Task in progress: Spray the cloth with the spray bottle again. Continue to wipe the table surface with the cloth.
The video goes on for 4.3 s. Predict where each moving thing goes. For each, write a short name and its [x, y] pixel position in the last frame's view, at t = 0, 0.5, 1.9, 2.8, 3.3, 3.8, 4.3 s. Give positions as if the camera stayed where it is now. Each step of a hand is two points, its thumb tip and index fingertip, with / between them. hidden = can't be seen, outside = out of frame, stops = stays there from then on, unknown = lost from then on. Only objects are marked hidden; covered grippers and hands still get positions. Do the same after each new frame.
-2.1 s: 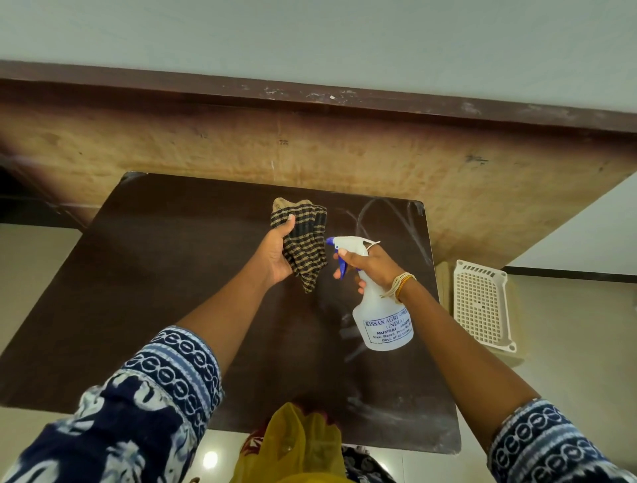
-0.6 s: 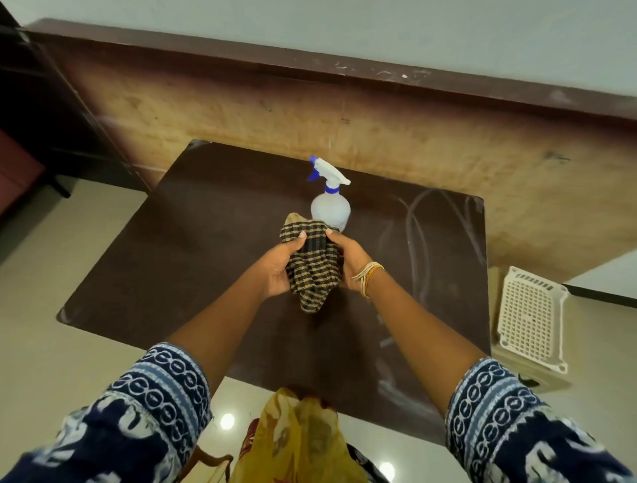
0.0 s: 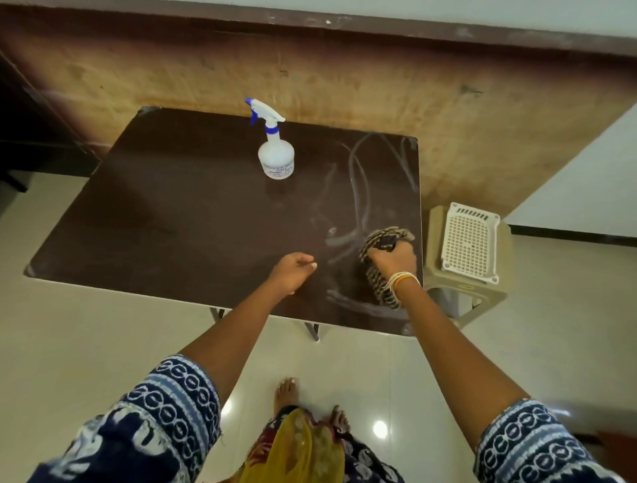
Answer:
brown and black checked cloth: [382, 261] [353, 283] [384, 248] [338, 198] [405, 166] [330, 154] [383, 148]
left hand: [315, 266]/[311, 260] [301, 318]/[289, 270] [308, 270]/[281, 224] [318, 259]/[288, 212] [349, 217]/[321, 176] stops
right hand: [368, 253]/[378, 253] [329, 285]/[340, 265] [358, 236]/[376, 226] [314, 206]/[318, 190] [391, 164]/[399, 154] [321, 158]/[317, 147] [363, 138]/[370, 129]

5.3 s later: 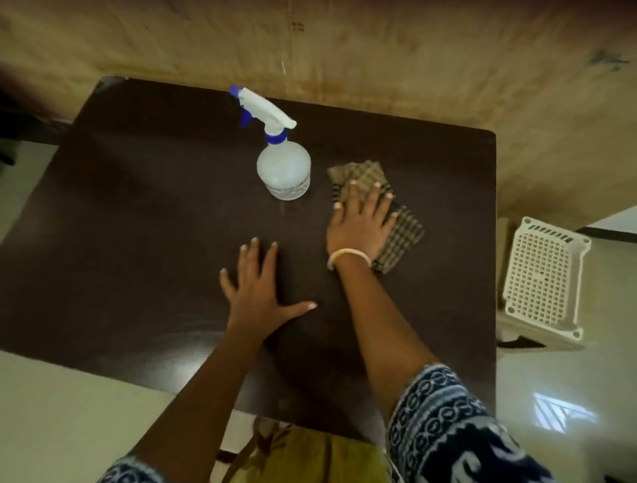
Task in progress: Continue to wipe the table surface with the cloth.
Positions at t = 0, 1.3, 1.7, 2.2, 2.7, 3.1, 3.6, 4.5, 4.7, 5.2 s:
brown and black checked cloth: [374, 213] [230, 331] [410, 391] [308, 358] [108, 307] [74, 350] [37, 428] outside outside outside
left hand: [317, 303]/[274, 244] [206, 392]/[177, 317] [206, 393]/[175, 318] [200, 392]/[178, 317] [35, 383]/[3, 330] [25, 395]/[4, 341] outside/[30, 383] outside outside outside
right hand: [339, 206]/[357, 184] [202, 349]/[211, 317] [375, 380]/[401, 356] [274, 339]/[306, 321] [64, 311]/[86, 282] [65, 366]/[61, 340] [31, 417]/[48, 386] outside outside outside

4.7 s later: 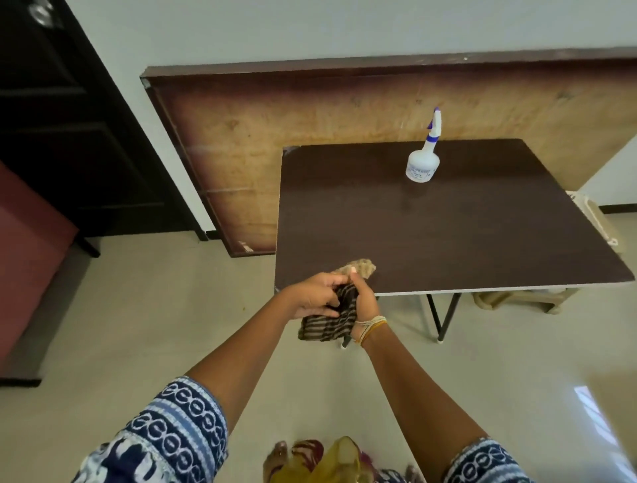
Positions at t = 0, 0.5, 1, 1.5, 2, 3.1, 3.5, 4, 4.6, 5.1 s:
brown and black checked cloth: [336, 304] [320, 317] [314, 279] [294, 283] [306, 293] [356, 293] [351, 286] [445, 284] [456, 285] [592, 284]
left hand: [329, 306]/[348, 283] [251, 307]/[266, 295] [257, 294]/[267, 286] [269, 261]/[279, 252] [277, 263]/[286, 248] [315, 269]/[320, 248] [344, 270]/[356, 261] [378, 263]/[394, 257] [456, 263]/[474, 261] [491, 263]/[506, 260]
right hand: [348, 274]/[326, 282] [329, 313]/[337, 306] [304, 289]/[313, 276] [277, 306]/[273, 293] [292, 307]/[289, 301] [357, 296]/[355, 289] [340, 288]/[348, 277] [437, 277]/[456, 275] [448, 278]/[473, 278] [592, 273]/[617, 276]

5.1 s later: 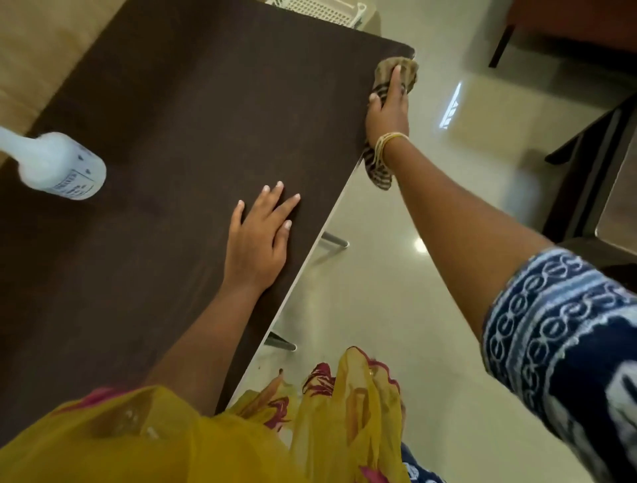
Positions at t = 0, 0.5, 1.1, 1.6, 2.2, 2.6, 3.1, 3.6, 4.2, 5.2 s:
brown and black checked cloth: [388, 110] [345, 181] [404, 76] [366, 25] [359, 42] [291, 23] [284, 31] [261, 28] [177, 10] outside
left hand: [282, 220]/[291, 193] [285, 209]/[296, 188] [331, 108]/[324, 88] [330, 107]/[323, 88] [322, 90]/[314, 79] [278, 35]/[264, 26] [231, 7]/[221, 3] outside [181, 1]/outside [176, 3]/[158, 8]
right hand: [377, 99]/[398, 74] [331, 171]/[355, 141] [395, 50]/[402, 38] [356, 30]/[352, 25] [362, 39]/[342, 27] [282, 11]/[283, 16] [259, 3]/[251, 13] [239, 8]/[230, 22] outside/[144, 1] [174, 3]/[163, 5]

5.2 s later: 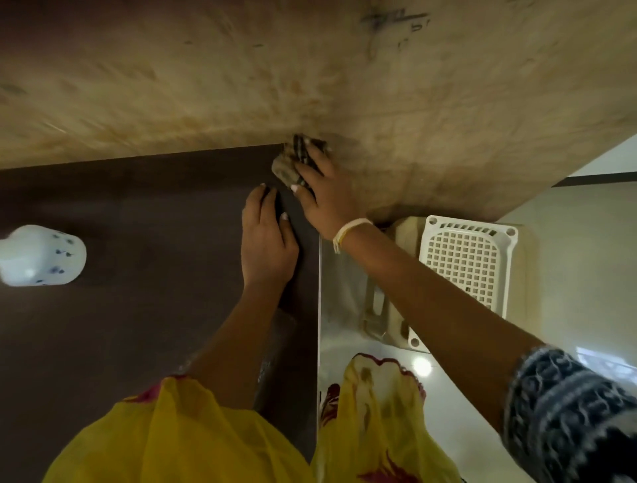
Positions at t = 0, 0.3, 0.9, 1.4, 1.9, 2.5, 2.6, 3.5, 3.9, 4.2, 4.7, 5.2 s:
brown and black checked cloth: [302, 169] [305, 213] [286, 193] [282, 186] [182, 420] [173, 427] [177, 474] [5, 448] outside [67, 472] [40, 411] outside
left hand: [280, 213]/[270, 191] [276, 236]/[258, 209] [243, 247]/[245, 221] [135, 336]/[139, 307] [107, 395]/[112, 360] [103, 402]/[110, 368] [92, 417]/[100, 381] outside outside outside outside outside
right hand: [299, 191]/[300, 171] [302, 224]/[300, 201] [280, 227]/[275, 199] [268, 204]/[282, 174] [167, 456]/[146, 428] [136, 463]/[130, 421] outside/[133, 469] outside outside/[153, 450] [29, 441]/[62, 417] [19, 416]/[40, 381] outside

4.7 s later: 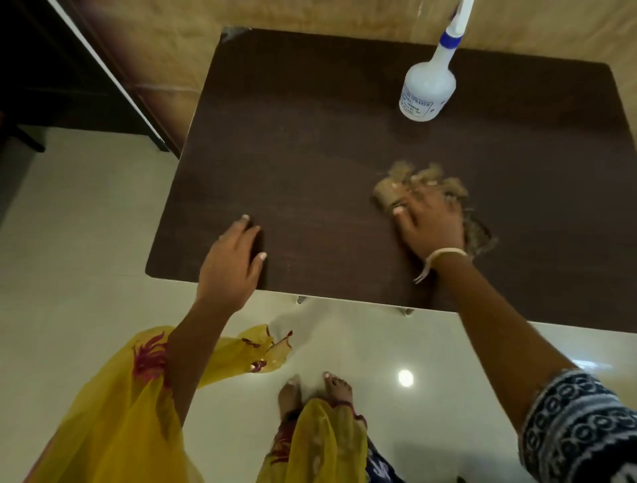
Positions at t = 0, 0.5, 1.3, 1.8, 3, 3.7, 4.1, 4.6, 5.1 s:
brown and black checked cloth: [434, 205] [241, 225] [202, 241] [224, 135] [254, 40] [243, 44] [203, 77] outside [438, 116]
left hand: [254, 250]/[245, 224] [169, 229]/[177, 205] [147, 205]/[155, 193] [153, 138]/[171, 144] [222, 92]/[227, 90] [221, 92]/[222, 89] [186, 71]/[193, 57] outside [493, 45]/[460, 72]
right hand: [406, 210]/[410, 191] [198, 216]/[221, 194] [161, 247]/[167, 222] [186, 146]/[195, 141] [223, 25]/[244, 31] [214, 46]/[221, 39] [207, 49]/[210, 56] outside [535, 55]/[499, 14]

